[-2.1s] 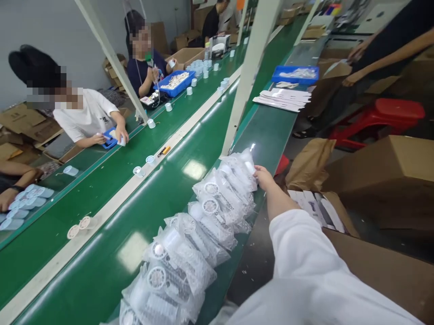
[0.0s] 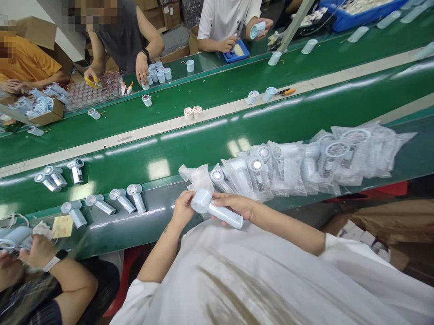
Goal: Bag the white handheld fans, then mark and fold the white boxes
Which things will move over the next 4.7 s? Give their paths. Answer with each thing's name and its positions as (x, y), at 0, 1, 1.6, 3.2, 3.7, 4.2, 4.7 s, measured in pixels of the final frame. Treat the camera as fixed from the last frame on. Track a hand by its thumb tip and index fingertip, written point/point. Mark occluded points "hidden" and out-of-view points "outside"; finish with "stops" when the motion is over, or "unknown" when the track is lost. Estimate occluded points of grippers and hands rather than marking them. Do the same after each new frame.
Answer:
white handheld fan: (214, 209) (221, 212) (219, 213) outside (412, 133) (391, 142) (391, 142)
bubble wrap bag: (201, 182) (201, 185) (201, 187) outside (413, 132) (392, 145) (392, 145)
left hand: (200, 200)/(201, 197) (198, 202)/(196, 200) (192, 208)/(196, 203) unknown
right hand: (214, 205)/(204, 197) (217, 211)/(210, 205) (214, 209)/(212, 202) (419, 155)/(433, 145) (391, 133)/(409, 126) outside (210, 219)/(205, 217)

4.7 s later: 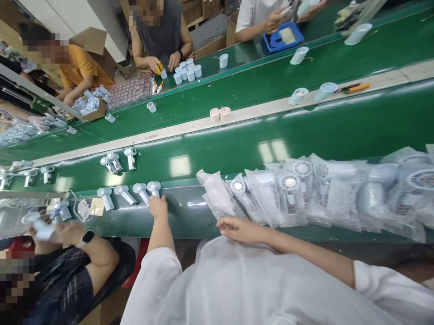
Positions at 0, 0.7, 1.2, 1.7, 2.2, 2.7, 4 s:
white handheld fan: (155, 190) (252, 192) (260, 221) (248, 217) (273, 223) (245, 241) (238, 234)
bubble wrap bag: (220, 196) (217, 190) (222, 197) (217, 202) (222, 212) (202, 209) (227, 207)
left hand: (163, 196)/(155, 197) (226, 206)/(222, 204) (218, 205)/(216, 200) (227, 225)/(215, 212) (215, 217)/(214, 216) (215, 214)/(218, 212) (232, 227)/(229, 230)
right hand: (221, 233)/(216, 228) (246, 190)/(243, 191) (263, 219)/(246, 210) (255, 217)/(241, 210) (277, 230)/(254, 217) (251, 247)/(233, 204) (240, 224)/(244, 222)

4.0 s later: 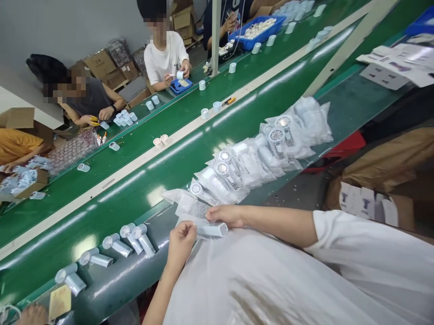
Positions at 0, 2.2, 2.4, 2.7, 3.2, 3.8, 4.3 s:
white handheld fan: (207, 229) (314, 118) stops
white handheld fan: (144, 239) (144, 239) (144, 239) (144, 240) (192, 196) (212, 232) (212, 231)
bubble wrap bag: (192, 212) (316, 119) stops
bubble wrap bag: hidden (192, 212) (192, 212) (192, 212) (192, 212) (184, 217) (181, 217)
left hand: (197, 225)/(198, 229) (204, 217)/(207, 218) (189, 224)/(188, 225) (153, 245)/(148, 252) (207, 223)/(205, 222) (193, 225)/(196, 226) (191, 235)/(190, 235)

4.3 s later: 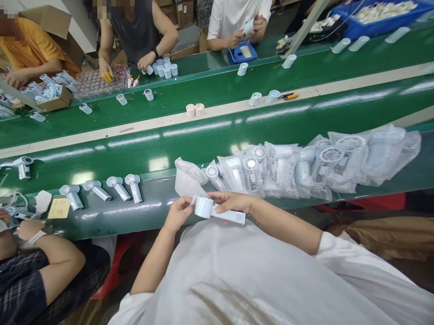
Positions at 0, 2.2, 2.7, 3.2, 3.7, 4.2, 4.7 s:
white handheld fan: (217, 211) (421, 132) hidden hidden hidden hidden hidden
white handheld fan: (134, 187) (134, 187) (134, 187) (134, 187) (211, 166) (203, 203) (196, 207)
bubble wrap bag: (189, 187) (415, 129) hidden hidden hidden hidden hidden
bubble wrap bag: (191, 170) (191, 170) (191, 170) (191, 170) (191, 170) (191, 181) (173, 188)
right hand: (216, 212)/(205, 194) (405, 144)/(428, 134) unknown

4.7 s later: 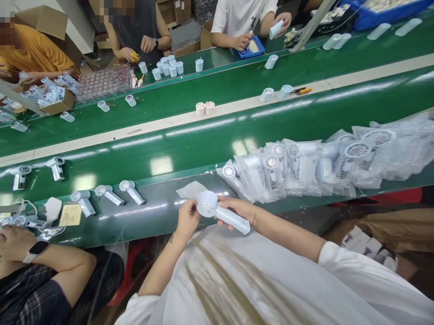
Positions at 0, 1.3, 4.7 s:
white handheld fan: (221, 211) (217, 221) hidden
left hand: (201, 210)/(200, 209) (202, 219)/(206, 212) (226, 294)/(220, 293)
right hand: (217, 206)/(205, 200) (213, 206)/(215, 206) (223, 282)/(223, 276)

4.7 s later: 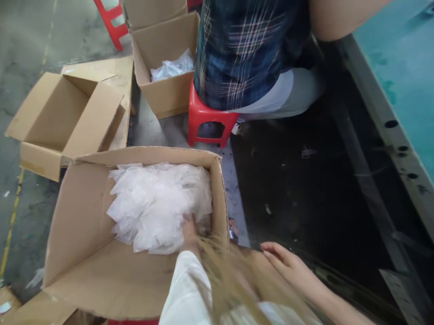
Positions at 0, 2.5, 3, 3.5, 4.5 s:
bunch of bubble wrap bags: (170, 208) outside outside outside outside

